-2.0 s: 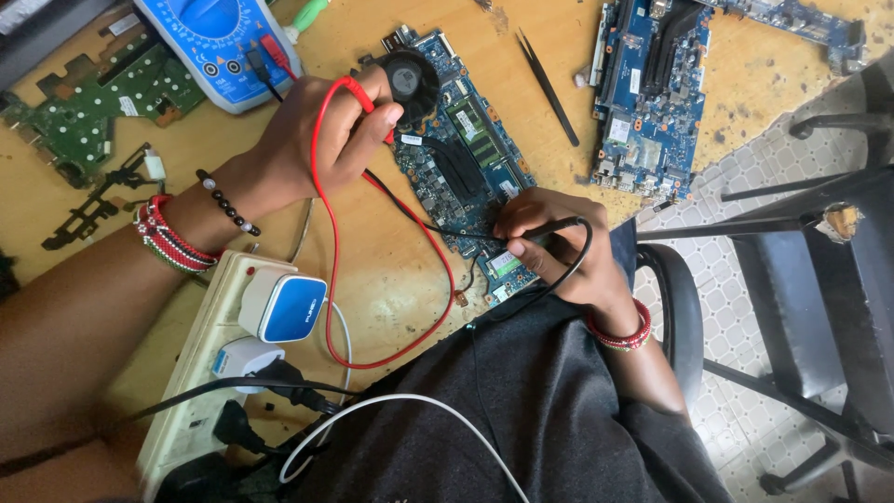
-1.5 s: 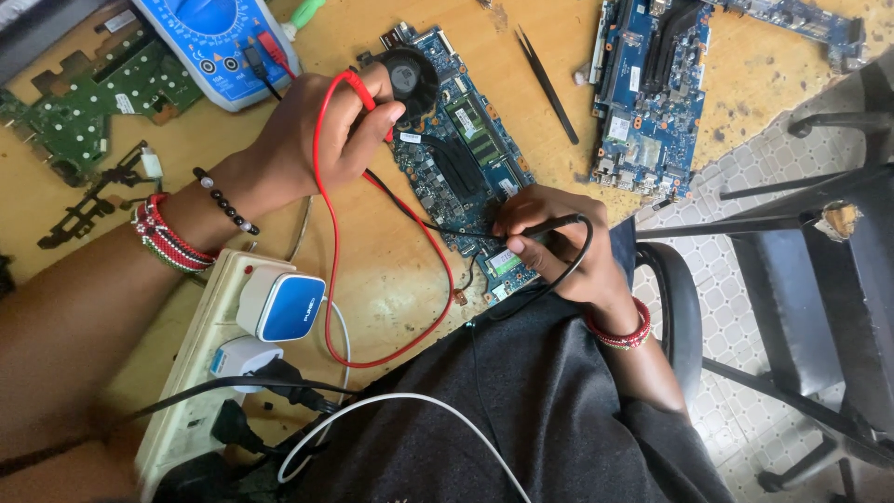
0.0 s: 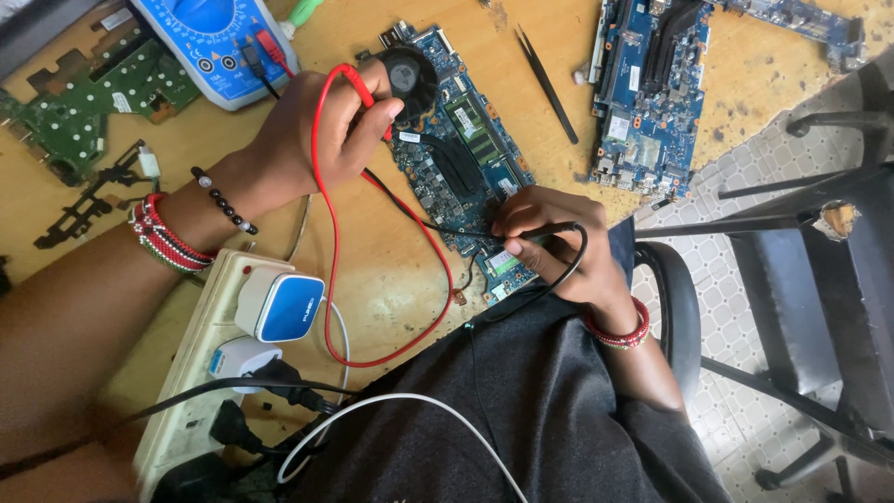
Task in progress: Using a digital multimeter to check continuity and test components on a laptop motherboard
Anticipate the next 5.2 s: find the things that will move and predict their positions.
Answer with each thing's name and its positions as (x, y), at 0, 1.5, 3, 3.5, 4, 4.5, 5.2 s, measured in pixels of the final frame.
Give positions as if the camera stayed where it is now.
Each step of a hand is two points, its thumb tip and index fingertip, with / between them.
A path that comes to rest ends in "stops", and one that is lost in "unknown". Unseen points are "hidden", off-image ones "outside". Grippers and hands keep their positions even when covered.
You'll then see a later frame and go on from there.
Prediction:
left hand: (392, 104)/(375, 117) (382, 98)/(354, 119) (397, 114)/(369, 132) (399, 114)/(372, 128) stops

